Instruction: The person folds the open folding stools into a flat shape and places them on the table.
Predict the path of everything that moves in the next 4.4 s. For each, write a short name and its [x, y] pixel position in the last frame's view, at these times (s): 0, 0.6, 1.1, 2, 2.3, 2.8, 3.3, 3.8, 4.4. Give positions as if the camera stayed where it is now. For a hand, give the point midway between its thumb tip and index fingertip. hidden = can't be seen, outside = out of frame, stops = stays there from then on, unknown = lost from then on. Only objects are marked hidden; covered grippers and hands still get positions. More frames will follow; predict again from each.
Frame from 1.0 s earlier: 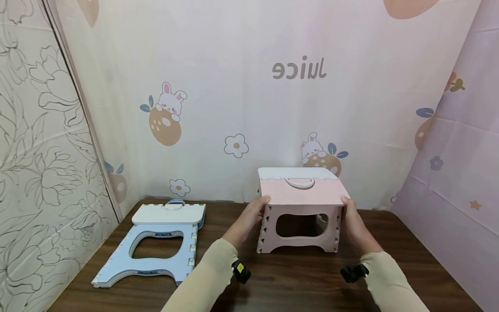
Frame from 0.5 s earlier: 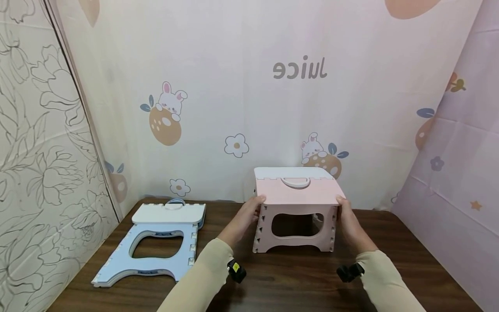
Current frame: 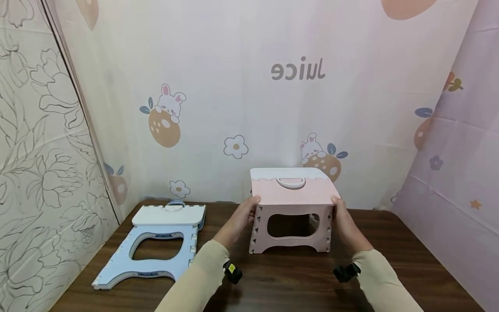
pink and white folding stool: [293, 209] [289, 208] [284, 209] [279, 209] [278, 209] [275, 208] [272, 208] [270, 208] [268, 208]
left hand: [269, 201] [264, 202] [258, 201] [253, 201] [252, 199] [249, 199] [247, 200] [244, 200] [242, 200]
right hand: [340, 192] [335, 192] [330, 193] [325, 192] [323, 192] [322, 192] [319, 191] [316, 190] [313, 191]

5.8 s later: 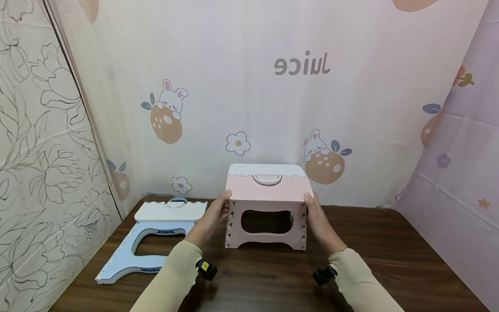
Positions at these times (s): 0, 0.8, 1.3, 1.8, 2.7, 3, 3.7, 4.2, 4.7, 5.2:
left hand: [240, 194] [237, 196] [236, 205] [241, 218] [244, 223] stops
right hand: [313, 191] [307, 216] [307, 218] [306, 220] stops

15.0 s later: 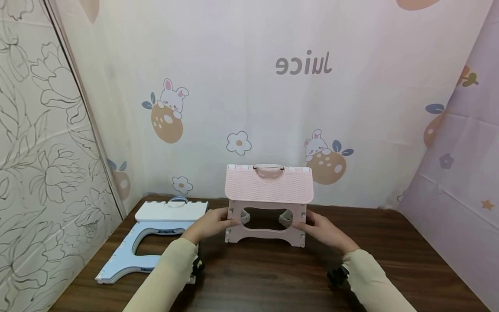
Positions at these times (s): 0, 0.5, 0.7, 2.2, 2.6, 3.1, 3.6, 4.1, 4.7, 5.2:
left hand: [247, 218] [247, 219] [247, 218] [247, 218] [247, 218] [248, 217] [248, 217] [248, 218] [246, 217] [239, 204]

